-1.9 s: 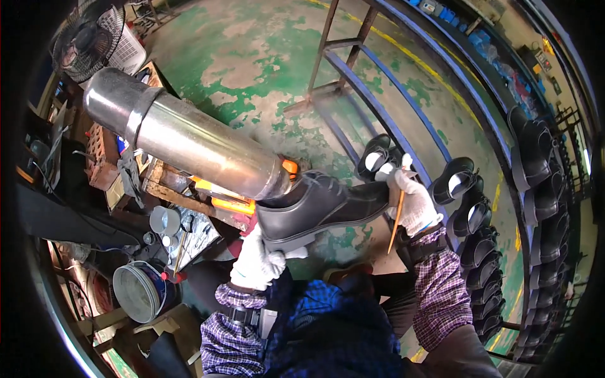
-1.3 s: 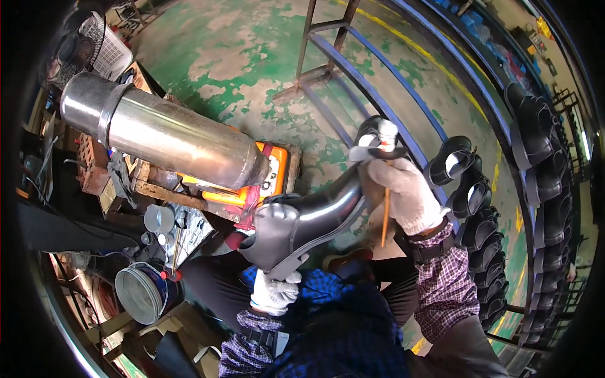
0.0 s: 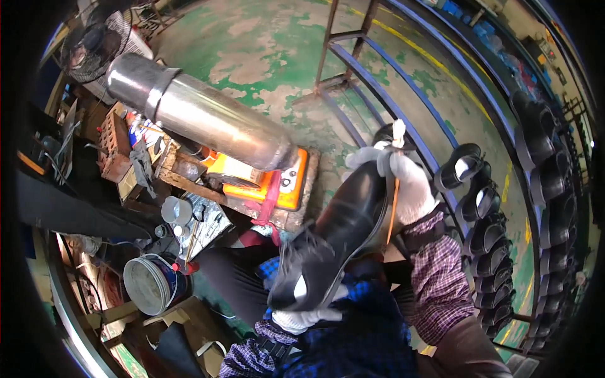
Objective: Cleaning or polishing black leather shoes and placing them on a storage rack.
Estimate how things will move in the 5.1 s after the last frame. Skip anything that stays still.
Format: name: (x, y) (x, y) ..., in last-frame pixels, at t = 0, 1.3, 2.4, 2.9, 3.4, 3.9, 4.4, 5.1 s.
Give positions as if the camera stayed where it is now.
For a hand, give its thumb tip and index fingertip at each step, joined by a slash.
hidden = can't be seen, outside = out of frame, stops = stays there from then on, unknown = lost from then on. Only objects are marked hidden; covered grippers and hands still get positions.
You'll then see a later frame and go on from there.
black leather lace-up shoe: (331, 236) (412, 288) (452, 258) stops
black leather lace-up shoe: hidden (490, 297) (447, 285) (480, 270) (353, 260) (300, 197) (332, 196) (338, 178)
thin wooden brush with pad: (395, 189) (441, 355) (426, 292) (428, 349) (405, 215) (375, 161) (408, 186) (412, 178)
left hand: (286, 273)/(326, 265) (433, 322)/(438, 292) (348, 301)/(342, 288) (403, 317)/(408, 294) (298, 296)/(313, 259) (245, 215)/(271, 205) (276, 215)/(311, 222) (282, 184)/(305, 197)
right hand: (394, 157)/(368, 158) (427, 360)/(430, 355) (427, 288)/(428, 296) (419, 346)/(421, 340) (413, 196)/(407, 195) (376, 136)/(363, 134) (422, 156)/(411, 160) (422, 143)/(412, 144)

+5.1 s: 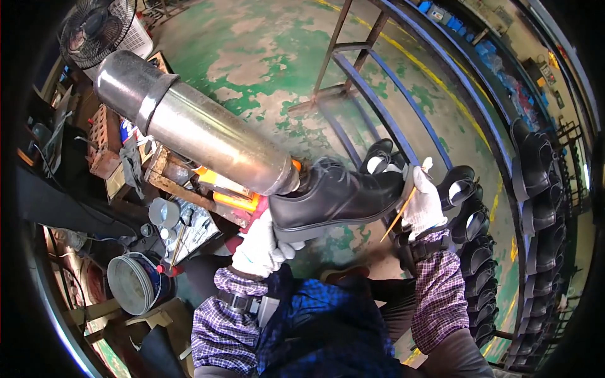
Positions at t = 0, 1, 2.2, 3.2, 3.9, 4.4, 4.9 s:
black leather lace-up shoe: (333, 198) (324, 201) (401, 329) (481, 348) (433, 324) hidden hidden
black leather lace-up shoe: (456, 186) (456, 186) (456, 186) (456, 186) (456, 186) (449, 191) (408, 213)
thin wooden brush with pad: (406, 200) (392, 149) (430, 298) outside (407, 328) (406, 311) (462, 323)
left hand: (275, 198)/(297, 213) (286, 234)/(310, 238) (311, 345)/(320, 305) (406, 339)/(407, 330) (410, 329)/(405, 332) (452, 201)/(439, 201) (377, 252)/(361, 213)
right hand: (420, 167)/(409, 167) (393, 130)/(380, 134) (425, 311)/(390, 302) outside/(413, 375) (404, 330)/(408, 331) (408, 305)/(405, 309) (459, 319)/(457, 307)

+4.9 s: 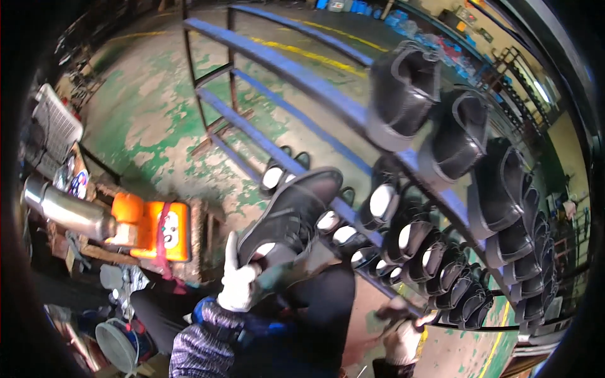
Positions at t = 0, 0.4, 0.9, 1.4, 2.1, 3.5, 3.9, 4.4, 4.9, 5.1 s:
black leather lace-up shoe: (288, 219) (212, 283) (172, 240) (186, 257) (214, 213) (204, 256) (235, 316) (230, 328) (215, 315) (229, 296)
thin wooden brush with pad: (411, 324) (270, 250) (199, 193) (230, 223) (264, 187) (204, 177) (258, 237) (224, 307) (299, 272) (238, 351)
left hand: (257, 270)/(237, 235) (201, 324)/(167, 287) (169, 296)/(144, 269) (164, 311)/(169, 293) (174, 258)/(180, 245) (175, 313)/(202, 309) (196, 354)/(215, 330) (198, 372)/(205, 336) (193, 366)/(197, 330) (202, 328)/(219, 305)
right hand: (402, 321)/(400, 306) (267, 232)/(268, 219) (191, 163)/(187, 165) (224, 183)/(222, 183) (266, 148)/(261, 151) (198, 158)/(194, 171) (267, 211)/(258, 222) (204, 304)/(215, 321) (288, 264)/(286, 259) (234, 358)/(225, 342)

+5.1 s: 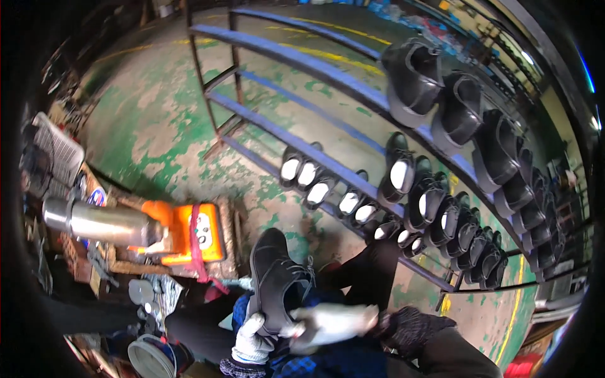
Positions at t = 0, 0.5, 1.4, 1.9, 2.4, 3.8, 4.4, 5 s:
black leather lace-up shoe: (277, 282) (335, 139) (339, 134) stops
black leather lace-up shoe: (397, 170) (397, 170) (309, 269) (265, 288) (200, 253) (221, 239) (218, 255) (229, 246)
thin wooden brush with pad: (298, 331) (310, 150) (312, 323) (297, 223) (231, 201) (277, 204) (261, 187) (260, 173)
left hand: (256, 319)/(265, 294) (253, 283)/(269, 267) (281, 294)/(294, 278) (230, 328)/(227, 289) (171, 293)/(182, 273) (189, 269)/(205, 265) (217, 299)/(231, 304) (214, 294)/(242, 281)
right hand: (295, 339)/(283, 326) (312, 167)/(316, 166) (298, 324)/(296, 316) (306, 200)/(302, 207) (218, 171)/(212, 177) (273, 174)/(269, 174) (250, 182)/(246, 178) (248, 161)/(245, 171)

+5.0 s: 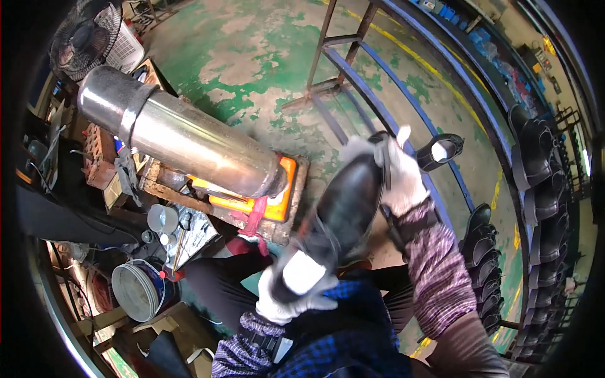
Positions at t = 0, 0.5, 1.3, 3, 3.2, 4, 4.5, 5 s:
black leather lace-up shoe: (333, 222) (334, 283) (352, 286) (455, 171) stops
black leather lace-up shoe: (477, 233) (477, 233) (477, 233) (324, 256) (329, 232) (286, 226) (342, 200) (336, 192)
thin wooden brush with pad: (389, 161) (436, 245) (447, 246) (383, 214) (392, 193) (356, 203) (418, 194) (408, 181)
left hand: (277, 262)/(314, 259) (292, 328)/(301, 292) (299, 323)/(317, 300) (266, 287)/(282, 258) (272, 260)/(287, 232) (228, 253)/(268, 249) (276, 209)/(309, 209) (275, 208)/(306, 207)
right hand: (383, 143)/(374, 151) (476, 224)/(453, 232) (445, 233)/(448, 231) (389, 211)/(388, 202) (406, 172)/(387, 171) (353, 175)/(341, 169) (429, 171)/(425, 172) (423, 156)/(415, 158)

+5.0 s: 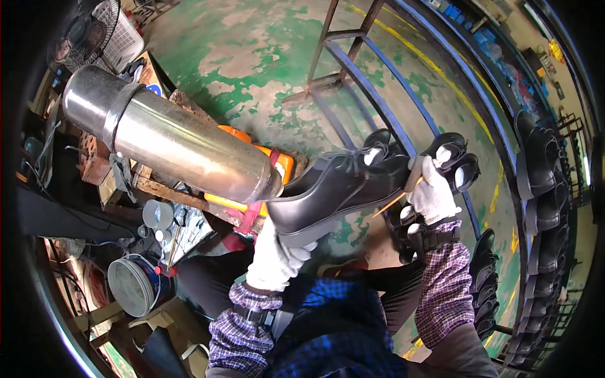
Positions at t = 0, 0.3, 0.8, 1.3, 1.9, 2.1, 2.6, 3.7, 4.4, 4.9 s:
black leather lace-up shoe: (336, 194) (298, 232) (296, 237) (298, 238) (317, 311) (327, 325) (346, 337) (346, 339) (351, 341) (387, 308)
thin wooden brush with pad: (410, 185) (378, 214) (374, 171) (378, 182) (369, 241) (371, 263) (345, 317) (340, 318) (335, 324) (419, 305)
left hand: (272, 209)/(304, 208) (240, 251)/(268, 256) (268, 273)/(282, 280) (278, 283)/(304, 282) (260, 335)/(287, 313) (301, 335)/(305, 320) (308, 341)/(321, 332) (320, 339)/(328, 329) (319, 336)/(325, 329) (327, 313)/(333, 302)
right hand: (427, 160)/(418, 162) (394, 189)/(384, 187) (358, 161)/(349, 149) (369, 155)/(360, 150) (370, 234)/(365, 228) (372, 255)/(360, 253) (338, 323)/(339, 314) (335, 316)/(341, 315) (334, 320)/(344, 323) (414, 295)/(409, 293)

